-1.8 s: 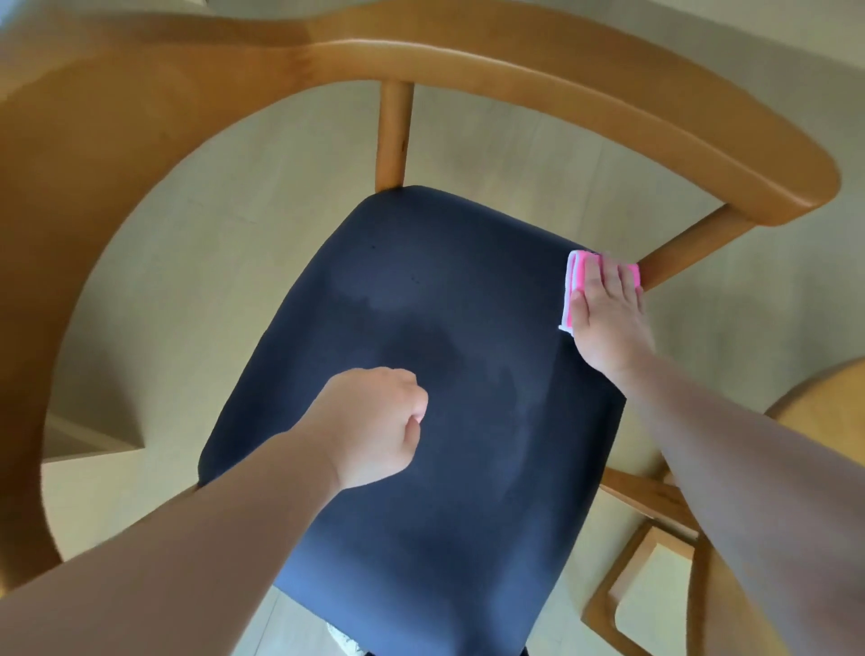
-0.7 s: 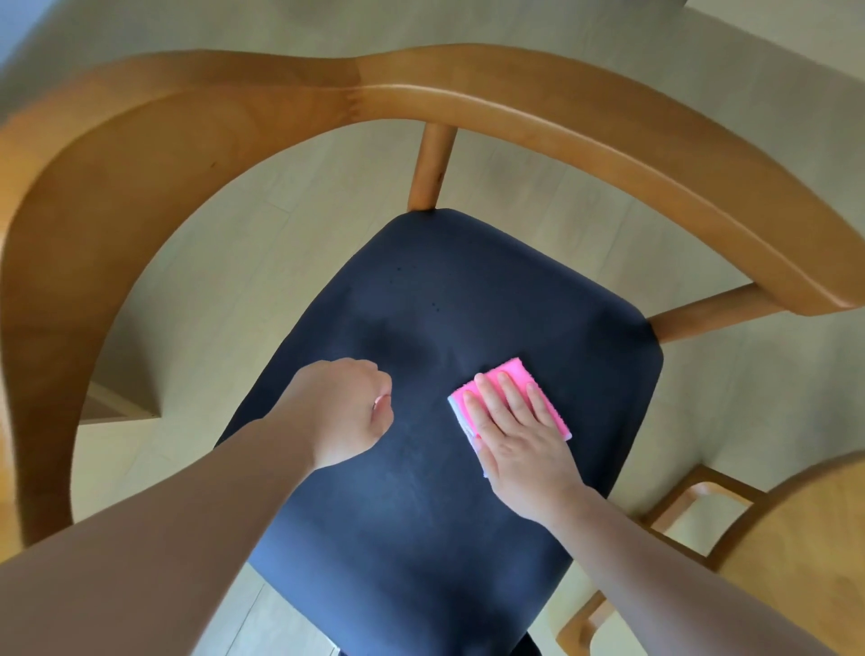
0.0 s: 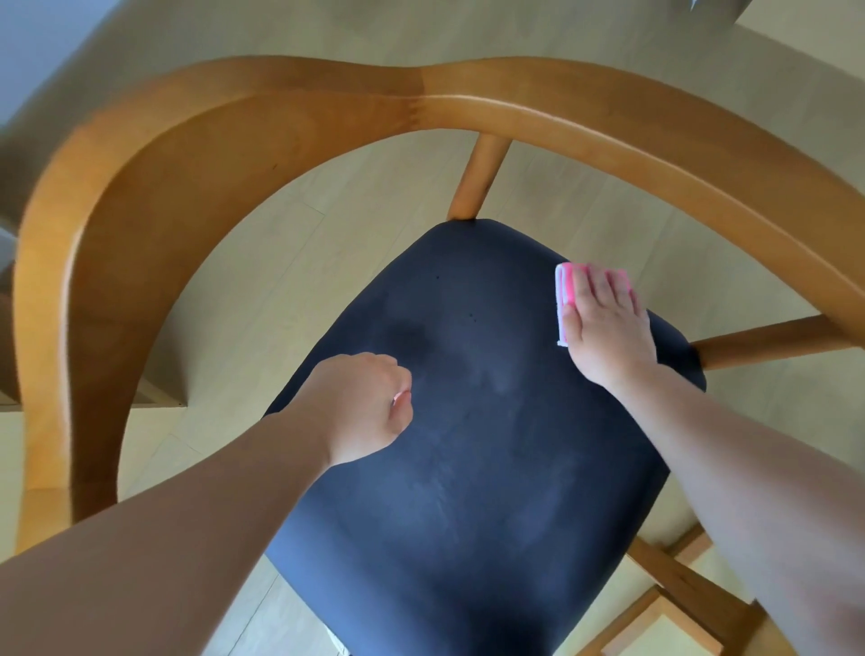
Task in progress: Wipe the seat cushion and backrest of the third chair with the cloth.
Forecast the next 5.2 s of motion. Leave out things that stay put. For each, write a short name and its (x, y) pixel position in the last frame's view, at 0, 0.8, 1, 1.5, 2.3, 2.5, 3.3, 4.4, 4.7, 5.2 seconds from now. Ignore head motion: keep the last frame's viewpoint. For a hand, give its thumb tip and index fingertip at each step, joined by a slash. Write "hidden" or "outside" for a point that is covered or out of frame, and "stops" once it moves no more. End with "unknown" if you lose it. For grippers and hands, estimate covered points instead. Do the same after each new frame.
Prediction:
pink cloth with white trim: (592, 303) (482, 349) (444, 366) (450, 339) (471, 270) (387, 304) (457, 250) (338, 592) hidden hidden
left hand: (405, 384)/(397, 400) (354, 412)/(327, 430) (351, 417)/(324, 437) (349, 404)/(324, 423) (333, 401)/(306, 424) (318, 420)/(292, 441) (307, 413)/(276, 437) (112, 563)/(109, 595) unknown
right hand: (573, 302)/(582, 267) (454, 373)/(453, 324) (416, 395)/(410, 351) (428, 362)/(420, 322) (440, 285)/(446, 241) (355, 327)/(350, 290) (427, 255)/(428, 226) (299, 574)/(292, 546) unknown

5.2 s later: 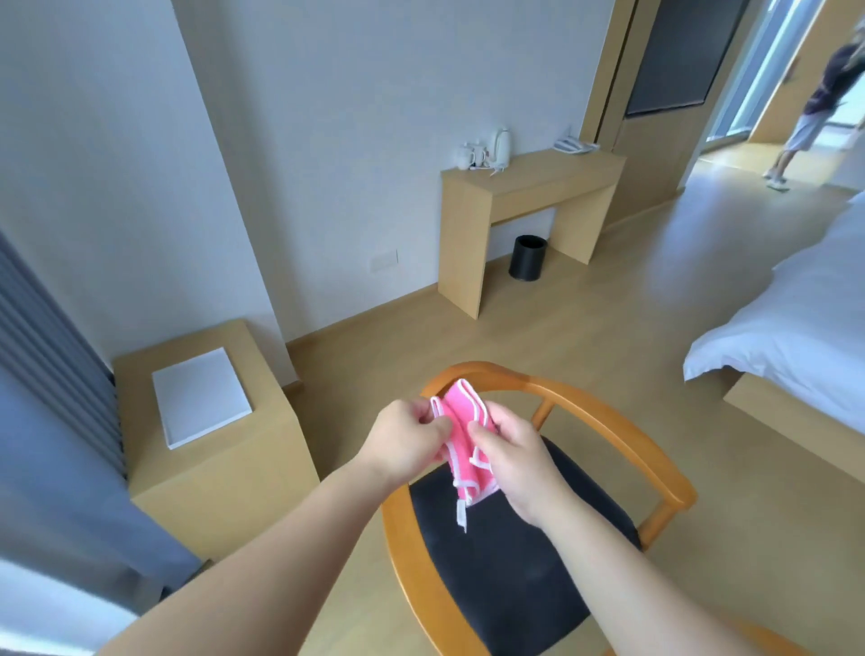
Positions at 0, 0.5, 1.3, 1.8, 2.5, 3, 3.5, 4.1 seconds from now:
pink cloth with white trim: (464, 437) (450, 617) (440, 653) (437, 641) (411, 597) (396, 550) (389, 498) (387, 489)
left hand: (440, 423)/(443, 440) (401, 618)/(414, 622) outside outside (331, 614)/(340, 610) (320, 550)/(328, 549) (329, 534)/(336, 529) (340, 524)/(348, 521)
right hand: (467, 426)/(449, 413) (479, 590)/(474, 567) outside/(468, 605) (424, 655)/(462, 604) (395, 600)/(435, 569) (380, 546)/(424, 525) (377, 489)/(411, 479) (402, 489)/(384, 464)

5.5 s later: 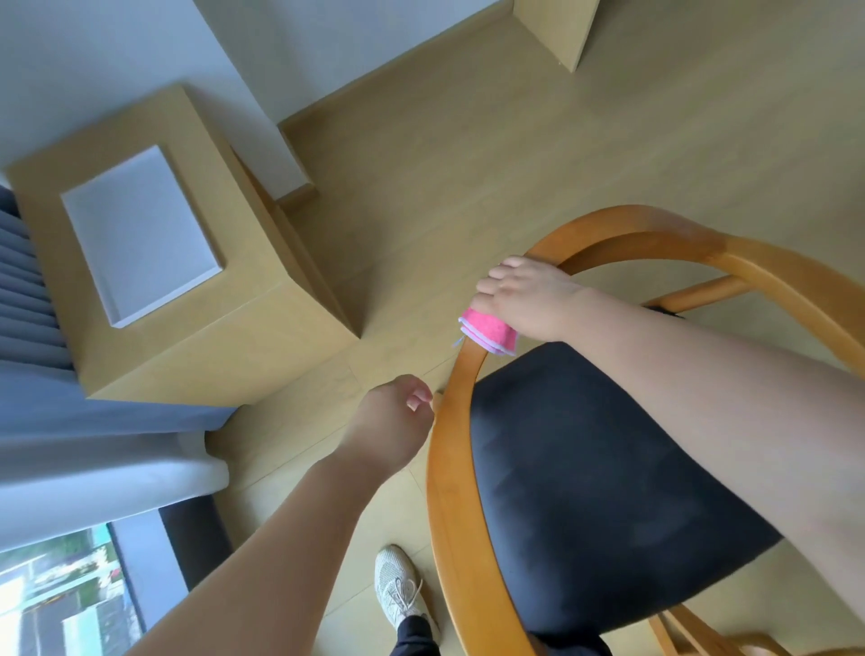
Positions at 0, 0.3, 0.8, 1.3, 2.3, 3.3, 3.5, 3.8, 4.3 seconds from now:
pink cloth with white trim: (493, 323) (534, 278) (569, 253) (620, 240) (780, 291) outside outside outside outside
left hand: (420, 399)/(435, 394) (445, 372)/(461, 368) (487, 314)/(489, 324) (550, 279)/(542, 293) (694, 319)/(675, 327) (740, 369)/(722, 377) (762, 392)/(742, 398) (786, 415)/(768, 422) (803, 455)/(784, 458)
right hand: (511, 311)/(481, 300) (556, 272)/(514, 249) (570, 267)/(552, 222) (613, 252)/(612, 204) (770, 306)/(822, 262) (843, 362)/outside outside outside outside

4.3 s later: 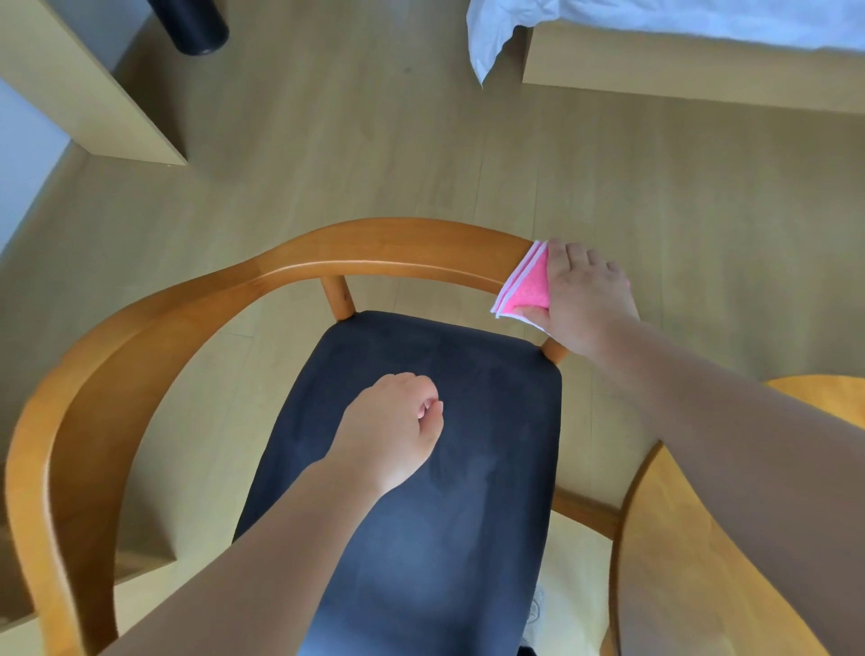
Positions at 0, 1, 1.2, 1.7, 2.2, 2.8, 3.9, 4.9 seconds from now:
pink cloth with white trim: (535, 288) (416, 421) (380, 446) (293, 453) (283, 444) (242, 345) (134, 584) (225, 336)
left hand: (436, 396)/(433, 408) (399, 435)/(382, 352) (347, 444)/(355, 434) (280, 456)/(267, 469) (264, 432)/(295, 427) (202, 368)/(265, 333) (86, 625)/(137, 594) (182, 345)/(237, 327)
right hand: (515, 306)/(560, 239) (404, 437)/(408, 360) (375, 453)/(373, 373) (334, 422)/(330, 430) (336, 462)/(287, 453) (335, 438)/(317, 437) (233, 491)/(212, 491) (310, 473)/(282, 470)

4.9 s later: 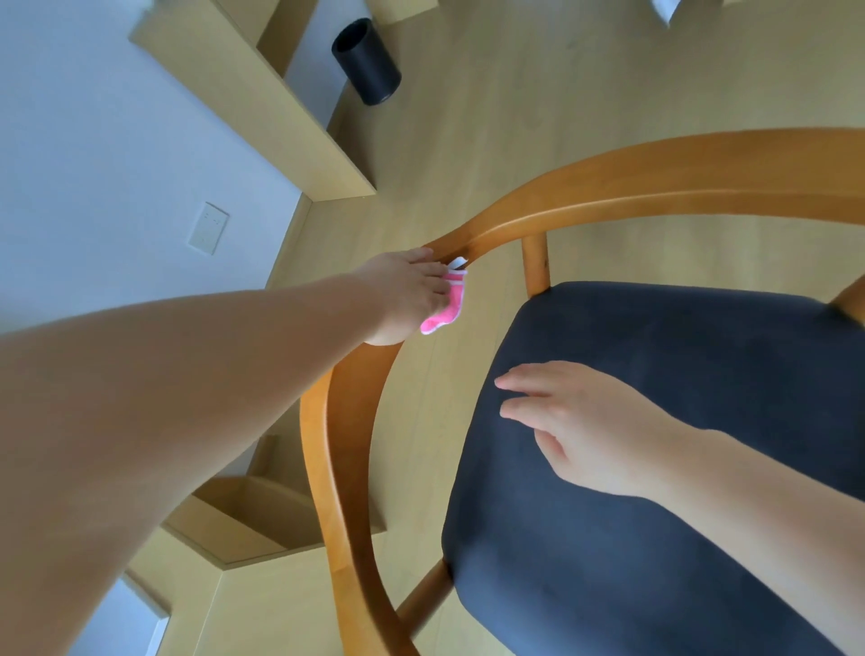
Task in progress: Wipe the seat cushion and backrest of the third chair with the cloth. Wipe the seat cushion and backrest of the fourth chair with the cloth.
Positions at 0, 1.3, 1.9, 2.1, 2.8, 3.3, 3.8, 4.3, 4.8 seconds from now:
pink cloth with white trim: (443, 302) (397, 578) hidden hidden hidden hidden hidden hidden outside
left hand: (411, 310)/(453, 294) (357, 563)/(407, 528) unknown
right hand: (546, 435)/(517, 428) (410, 522)/(378, 509) unknown

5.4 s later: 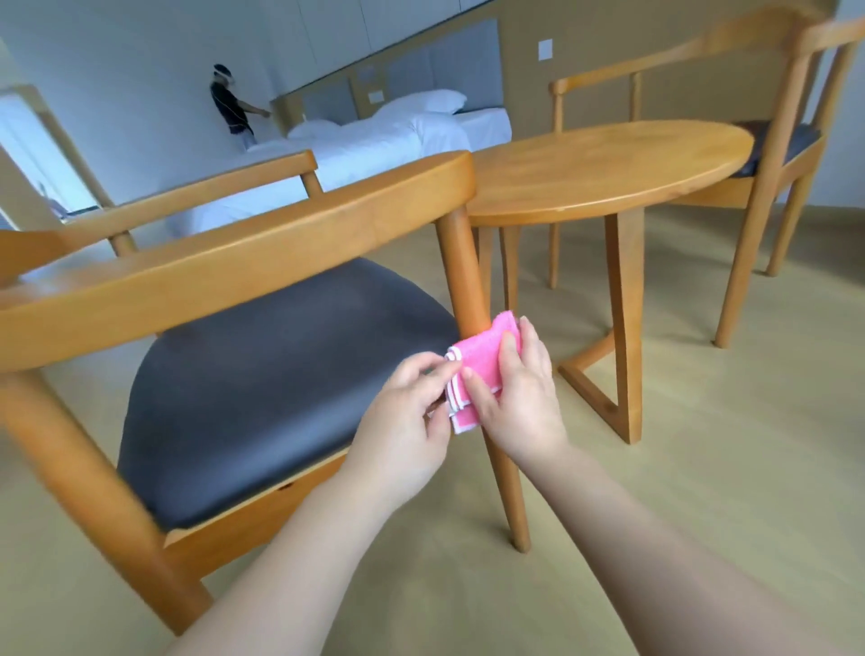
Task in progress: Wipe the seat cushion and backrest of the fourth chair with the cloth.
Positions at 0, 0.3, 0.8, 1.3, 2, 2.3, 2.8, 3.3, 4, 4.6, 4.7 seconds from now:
pink cloth with white trim: (482, 368) (477, 360) (458, 276) (454, 258) (482, 392) (471, 407) (366, 459) (232, 537) (383, 458) (454, 422) (434, 432)
left hand: (440, 405)/(462, 359) (388, 418)/(414, 378) (304, 423)/(325, 369) (281, 436)/(308, 384) (113, 617)/(191, 585) (64, 650)/(142, 625) outside outside (128, 642)/outside (125, 646)/outside (109, 649)/outside
right hand: (465, 366)/(504, 324) (472, 360)/(509, 322) (454, 271)/(494, 234) (450, 254)/(488, 210) (482, 394)/(522, 368) (455, 414)/(499, 388) (341, 474)/(390, 429) (234, 579)/(196, 532) (380, 491)/(366, 440) (442, 442)/(471, 397) (420, 452)/(451, 407)

